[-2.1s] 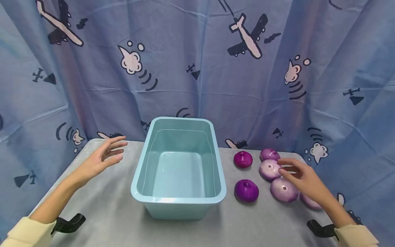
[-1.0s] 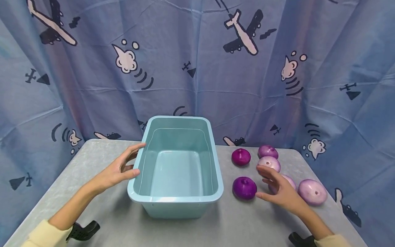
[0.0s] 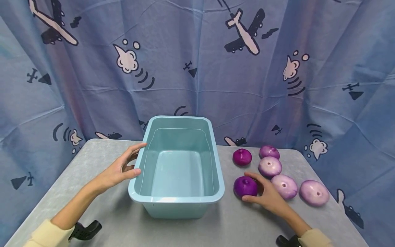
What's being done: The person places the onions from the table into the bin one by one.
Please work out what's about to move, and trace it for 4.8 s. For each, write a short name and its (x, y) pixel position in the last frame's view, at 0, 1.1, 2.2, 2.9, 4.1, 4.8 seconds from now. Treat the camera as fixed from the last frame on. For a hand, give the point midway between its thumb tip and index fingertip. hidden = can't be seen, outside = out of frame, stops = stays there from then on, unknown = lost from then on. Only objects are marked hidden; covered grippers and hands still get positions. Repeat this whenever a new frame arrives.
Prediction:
purple and white onion: (246, 187) (254, 175) (244, 149) (222, 143) (175, 189) (175, 189)
left hand: (151, 157) (151, 152) (153, 144) unknown
right hand: (250, 184) (259, 171) (252, 145) (228, 140) (236, 149) (263, 156)

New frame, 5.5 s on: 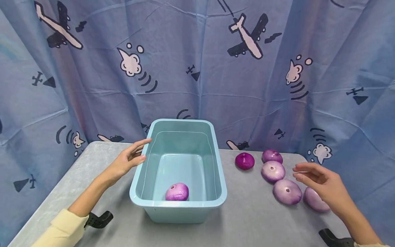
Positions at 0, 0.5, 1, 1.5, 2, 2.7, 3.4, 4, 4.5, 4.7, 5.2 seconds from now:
purple and white onion: (317, 199) (317, 199) (317, 199) (317, 199) (317, 199) (317, 198) (325, 188) (315, 179) (302, 171) (296, 167) (275, 159)
right hand: (302, 172) (325, 176) (334, 184) (334, 187) (332, 189) (327, 190) (331, 182) (322, 173) (310, 166) (302, 163) (282, 155)

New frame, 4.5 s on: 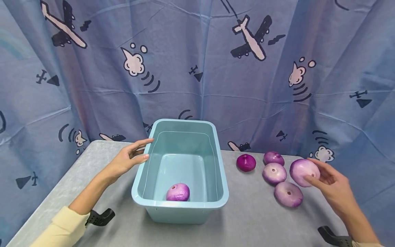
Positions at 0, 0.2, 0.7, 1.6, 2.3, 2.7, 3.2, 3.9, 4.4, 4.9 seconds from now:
purple and white onion: (304, 173) (298, 169) (277, 161) (245, 151) (221, 146) (189, 177) stops
right hand: (312, 168) (304, 165) (285, 157) (251, 147) (226, 140) (231, 143) (255, 155) (282, 164) (301, 175) (300, 184)

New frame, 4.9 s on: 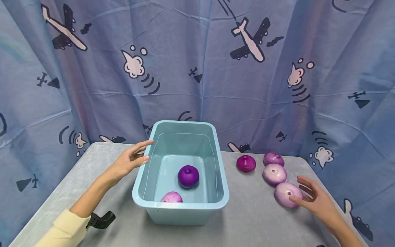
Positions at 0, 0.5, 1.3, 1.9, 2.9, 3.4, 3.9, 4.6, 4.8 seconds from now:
purple and white onion: (288, 195) (289, 195) (295, 189) (294, 172) (248, 148) (227, 143) (195, 198) stops
right hand: (300, 184) (295, 190) (302, 185) (301, 170) (256, 146) (235, 140) (227, 142) (247, 153) (253, 156)

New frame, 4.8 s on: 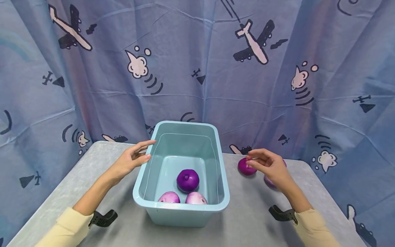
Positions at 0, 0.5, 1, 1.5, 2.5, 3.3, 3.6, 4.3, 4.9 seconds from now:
purple and white onion: (275, 178) (275, 178) (275, 178) (275, 178) (278, 176) (276, 163) (265, 160) (249, 151) (239, 144)
right hand: (255, 159) (273, 165) (291, 167) (292, 171) (287, 173) (285, 161) (274, 158) (259, 148) (249, 141)

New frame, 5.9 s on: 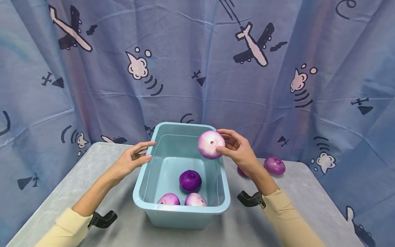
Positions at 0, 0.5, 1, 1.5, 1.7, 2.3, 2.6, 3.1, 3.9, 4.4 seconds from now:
purple and white onion: (211, 145) (198, 188) stops
right hand: (223, 141) (232, 146) (251, 155) (262, 162) (266, 163) (264, 164) (260, 163) (256, 162) (254, 164) (255, 165)

